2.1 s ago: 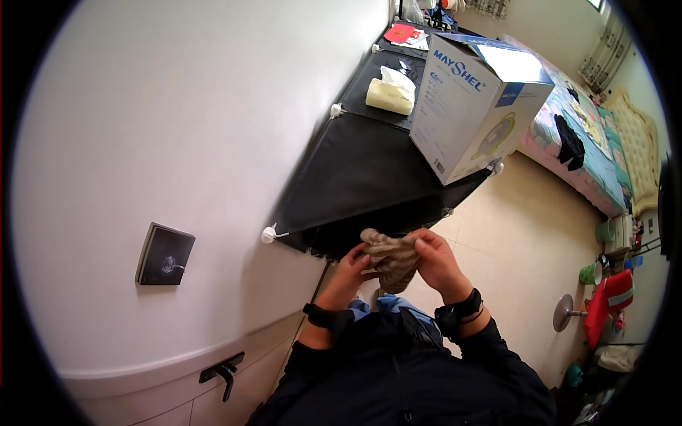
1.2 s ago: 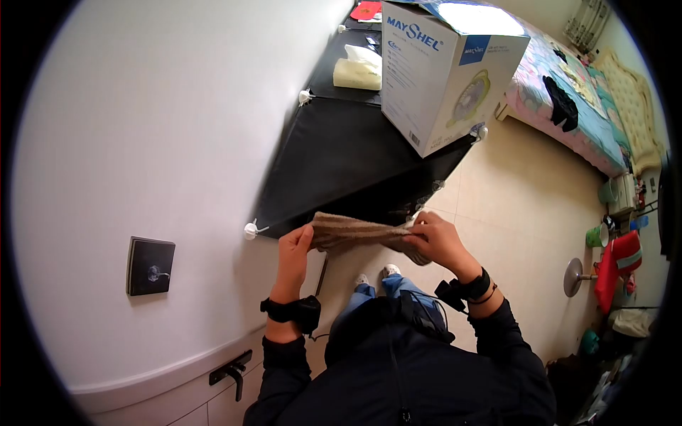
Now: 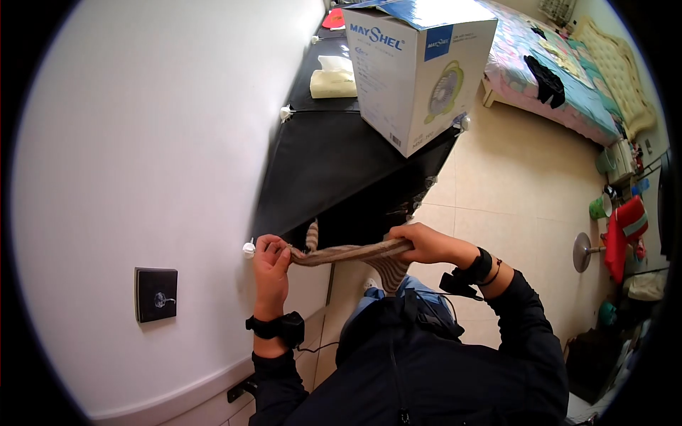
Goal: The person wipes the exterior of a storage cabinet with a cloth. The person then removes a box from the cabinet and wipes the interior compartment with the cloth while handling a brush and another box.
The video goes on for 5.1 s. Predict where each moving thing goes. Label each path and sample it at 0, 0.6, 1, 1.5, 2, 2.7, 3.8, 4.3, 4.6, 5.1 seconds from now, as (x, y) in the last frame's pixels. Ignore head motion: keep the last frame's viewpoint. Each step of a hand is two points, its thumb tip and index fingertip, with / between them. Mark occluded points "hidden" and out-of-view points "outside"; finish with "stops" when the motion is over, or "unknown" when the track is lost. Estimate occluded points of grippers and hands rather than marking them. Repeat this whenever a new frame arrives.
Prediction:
brown striped cloth: (357, 255) (378, 268) (364, 259) (363, 279) (335, 296) (341, 279) (379, 275) (315, 201) (333, 210) (338, 196)
left hand: (291, 251)/(282, 240) (368, 276)/(374, 273) (355, 265)/(368, 267) (359, 287)/(360, 278) (324, 301)/(324, 294) (330, 283)/(330, 271) (368, 277)/(365, 264) (318, 220)/(319, 202) (332, 231)/(334, 214) (343, 205)/(342, 191)
right hand: (400, 261)/(395, 248) (393, 216)/(382, 196) (376, 267)/(368, 238) (380, 279)/(364, 276) (359, 296)/(348, 286) (360, 269)/(358, 258) (386, 263)/(387, 254) (372, 233)/(370, 229) stops

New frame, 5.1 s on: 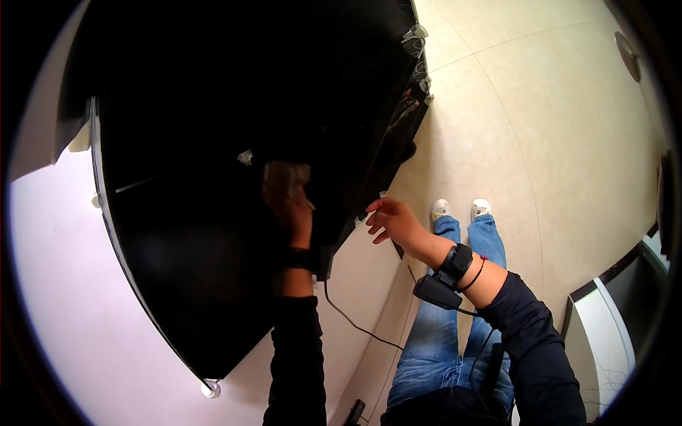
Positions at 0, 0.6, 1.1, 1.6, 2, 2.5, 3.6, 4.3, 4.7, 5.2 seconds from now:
brown striped cloth: (285, 182) (306, 168) (322, 272) (306, 246) (342, 184) (284, 265) (351, 176) (284, 159) (314, 120) (333, 149)
left hand: (304, 186)/(283, 170) (314, 176)/(315, 169) (286, 275)/(296, 257) (330, 242)/(306, 242) (364, 188)/(359, 197) (265, 284)/(269, 261) (380, 183)/(353, 168) (307, 152)/(309, 155) (311, 131)/(316, 121) (294, 157)/(303, 141)
right hand: (374, 219)/(369, 213) (378, 225)/(372, 221) (414, 213)/(404, 206) (415, 227)/(407, 221) (437, 216)/(431, 210) (454, 207)/(448, 202) (368, 80)/(365, 70) (476, 184)/(470, 177) (492, 193)/(486, 188) (509, 192)/(504, 187)

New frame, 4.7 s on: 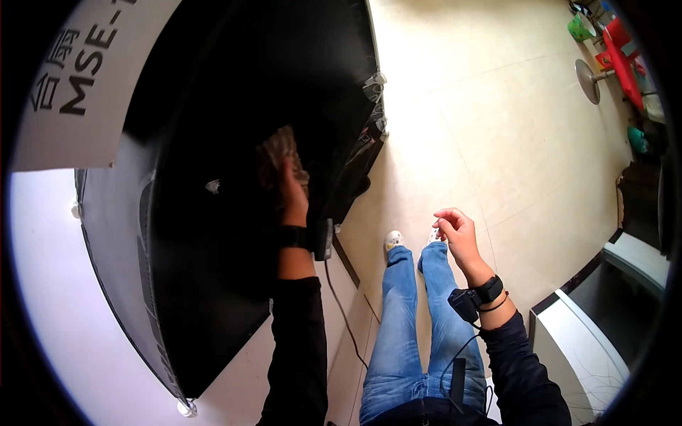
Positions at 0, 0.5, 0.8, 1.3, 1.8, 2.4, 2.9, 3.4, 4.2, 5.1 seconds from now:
brown striped cloth: (280, 155) (300, 184) (380, 136) (292, 189) (260, 276) (295, 226) (292, 188) (353, 121) (279, 159) (351, 191)
left hand: (278, 166)/(282, 157) (267, 189)/(274, 175) (359, 128)/(362, 117) (261, 200)/(266, 187) (242, 287)/(239, 278) (317, 214)/(308, 210) (306, 154)/(283, 166) (379, 99)/(375, 105) (289, 132)/(270, 131) (301, 228)/(304, 207)
right hand: (440, 220)/(435, 217) (456, 218)/(451, 215) (469, 218)/(464, 214) (472, 222)/(467, 219) (455, 227)/(448, 225) (451, 228)/(445, 227) (464, 225)/(459, 224) (472, 229)/(466, 226) (462, 216)/(456, 214) (390, 132)/(350, 165)

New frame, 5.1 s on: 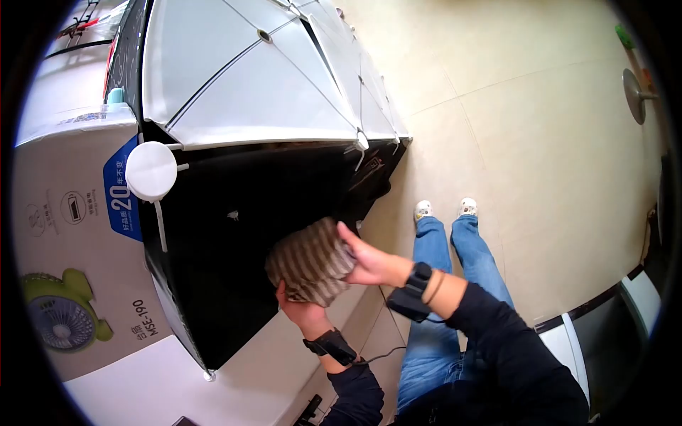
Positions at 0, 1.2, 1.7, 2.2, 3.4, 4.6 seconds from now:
brown striped cloth: (311, 262) (380, 202) (269, 203) (361, 175) (301, 194) (460, 268)
left hand: (279, 281)/(286, 262) (349, 226)/(353, 205) (246, 205)/(253, 197) (346, 186)/(348, 166) (325, 196)/(323, 186) (406, 304)/(402, 263)
right hand: (340, 225)/(310, 247) (396, 220)/(376, 217) (285, 196)/(279, 193) (380, 179)/(371, 165) (324, 224)/(314, 225) (497, 253)/(463, 247)

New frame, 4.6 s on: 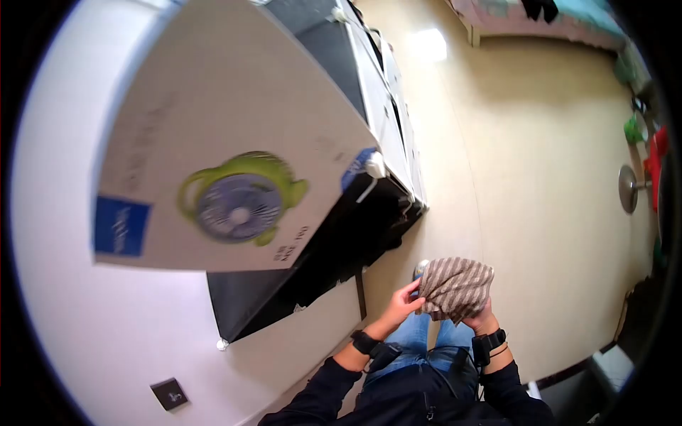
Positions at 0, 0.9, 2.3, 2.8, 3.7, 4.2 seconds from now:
brown striped cloth: (456, 288) (472, 306) hidden (448, 322) (344, 366) (379, 398)
blue and white fan box: (229, 149) (229, 149) (226, 175) (242, 195) (322, 214) (318, 208)
left hand: (424, 301)/(425, 279) (158, 297)/(123, 244) (148, 304)/(119, 242) (134, 326)/(102, 246) (280, 391)/(210, 383) outside
right hand: (478, 284)/(459, 278) (497, 306)/(478, 294) unknown

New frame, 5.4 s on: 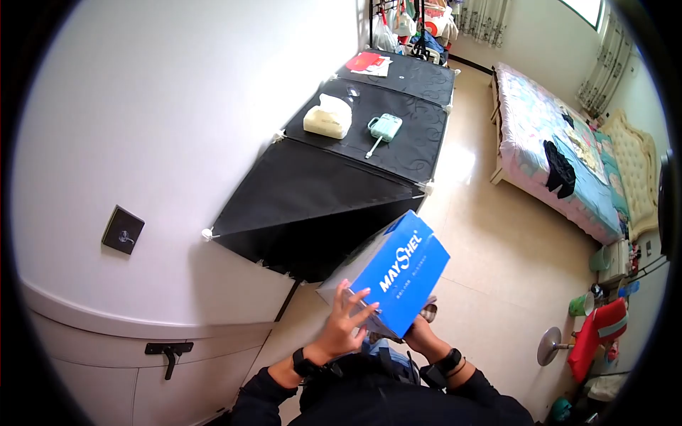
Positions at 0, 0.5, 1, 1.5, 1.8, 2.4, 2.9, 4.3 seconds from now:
brown striped cloth: (427, 312) (375, 273) (353, 244) (339, 259) (399, 296) (407, 294) (384, 283) (262, 271)
blue and white fan box: (388, 273) (341, 246) (320, 242) (318, 240) (322, 240) (315, 240) (300, 236) (300, 236)
left hand: (363, 326)/(378, 309) (305, 278)/(315, 264) (293, 248)/(295, 232) (280, 240)/(275, 223) (300, 255)/(292, 240) (289, 249)/(283, 235) (303, 297)/(300, 290) (266, 273)/(260, 272)
right hand: (403, 308)/(389, 305) (352, 276)/(346, 278) (334, 249)/(336, 242) (329, 261)/(331, 259) (392, 295)/(391, 292) (406, 295)/(404, 294) (386, 291)/(380, 287) (352, 265)/(348, 261)

